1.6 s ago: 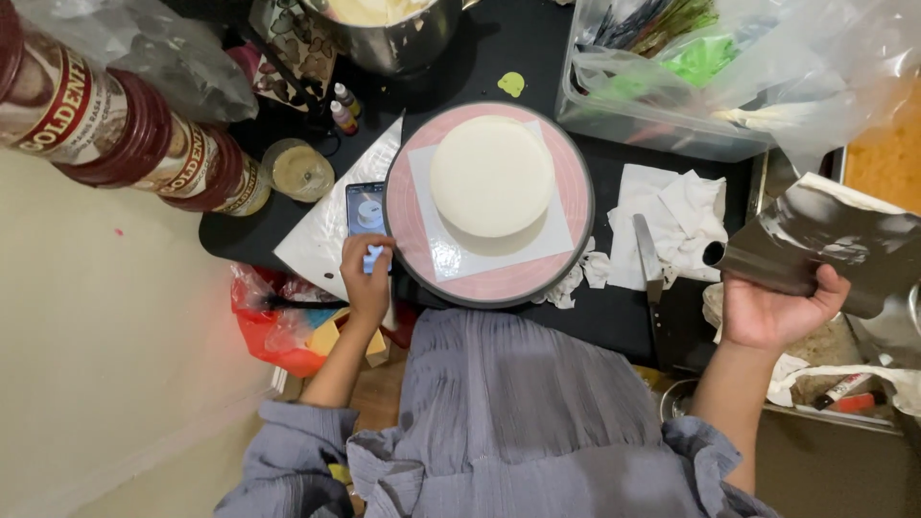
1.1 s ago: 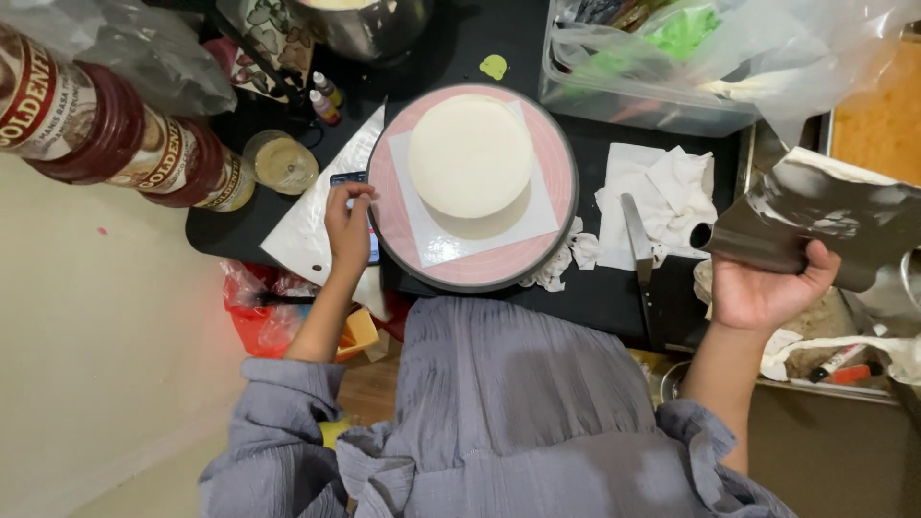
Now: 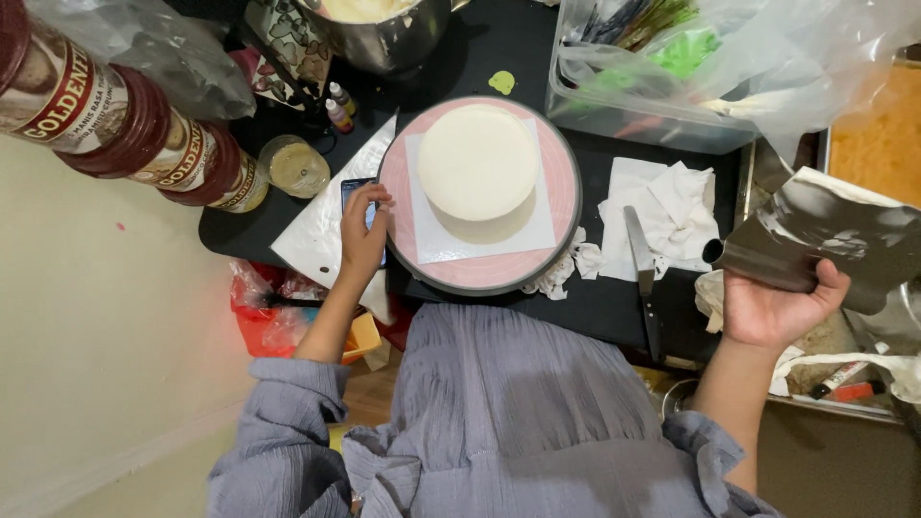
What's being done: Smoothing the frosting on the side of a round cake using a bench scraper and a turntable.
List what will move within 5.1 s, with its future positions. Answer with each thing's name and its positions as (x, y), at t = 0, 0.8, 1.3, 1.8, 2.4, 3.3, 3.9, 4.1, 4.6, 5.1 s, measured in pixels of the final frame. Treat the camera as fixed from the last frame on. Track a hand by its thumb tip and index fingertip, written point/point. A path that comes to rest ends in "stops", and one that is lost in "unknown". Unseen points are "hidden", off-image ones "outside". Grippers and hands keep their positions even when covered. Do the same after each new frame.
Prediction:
metal bench scraper: (820, 237) (803, 233) (801, 240) (781, 240) (782, 241) (822, 236) (829, 228) (823, 230) (799, 214) (807, 227)
round white frosted cake: (478, 163) (483, 160) (488, 156) (486, 158) (484, 161) (480, 175) (478, 187) (479, 186) (474, 174) (477, 174)
left hand: (383, 213)/(390, 203) (492, 308)/(499, 287) (496, 304)/(503, 287) (427, 276)/(431, 266) (437, 264)/(421, 243) (360, 132)/(357, 168) (427, 88)/(408, 109) (391, 140)/(366, 147) (353, 204)/(378, 209) (351, 189)/(377, 197)
right hand: (825, 265)/(819, 227) (806, 259)/(798, 218) (802, 268)/(793, 231) (775, 267)/(762, 229) (777, 266)/(765, 235) (819, 262)/(814, 229) (836, 254)/(832, 214) (829, 256)/(823, 219) (799, 242)/(790, 196) (809, 255)/(803, 216)

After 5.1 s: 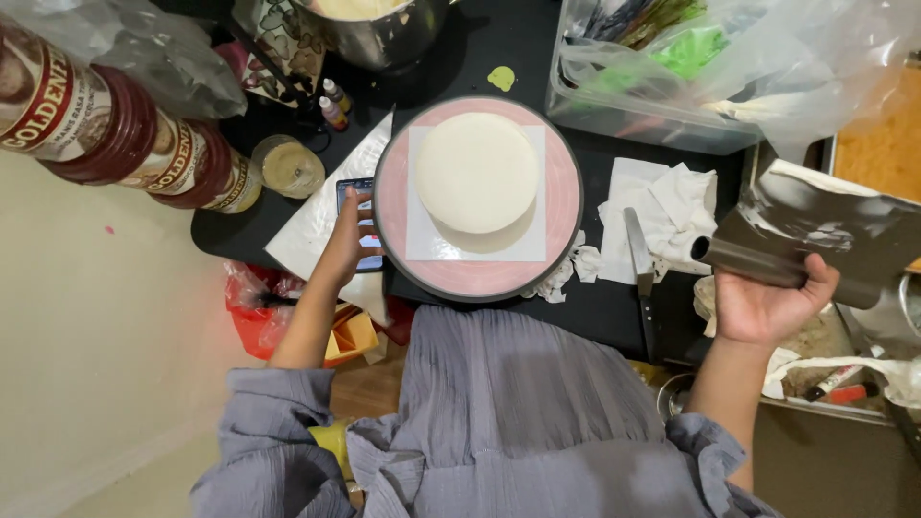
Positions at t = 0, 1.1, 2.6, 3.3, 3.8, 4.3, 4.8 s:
metal bench scraper: (810, 230) (798, 219) (566, 167) (569, 172) stops
left hand: (348, 189)/(375, 195) (444, 46)/(440, 88) (614, 130)/(566, 162) (615, 126)/(567, 160) (601, 97)/(557, 134) (579, 77)/(539, 114) (549, 51)/(511, 94)
right hand: (812, 259)/(807, 219) (748, 258)/(768, 205) (578, 202)/(573, 166) (580, 200)/(570, 170) (578, 201)/(568, 167) stops

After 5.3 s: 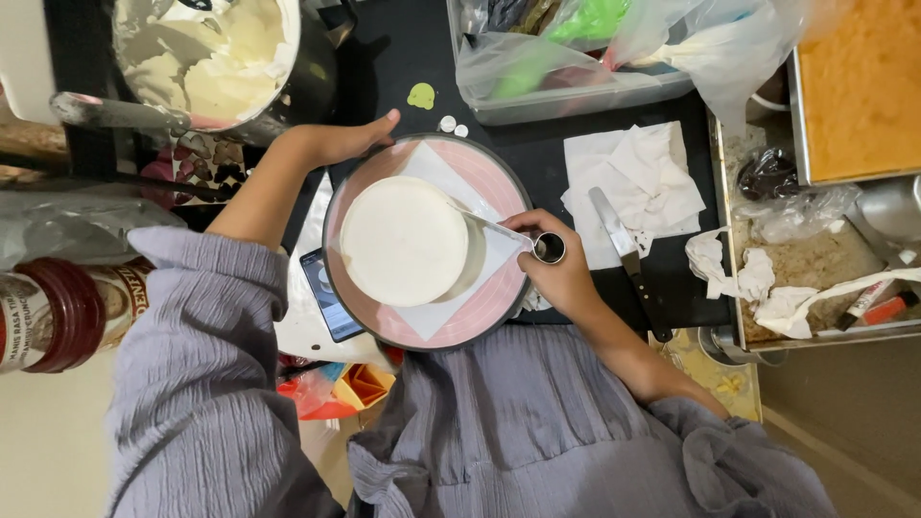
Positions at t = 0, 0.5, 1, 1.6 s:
left hand: (397, 103)/(388, 137) (362, 146)/(349, 160) (337, 219)/(338, 183) (334, 300)/(335, 263)

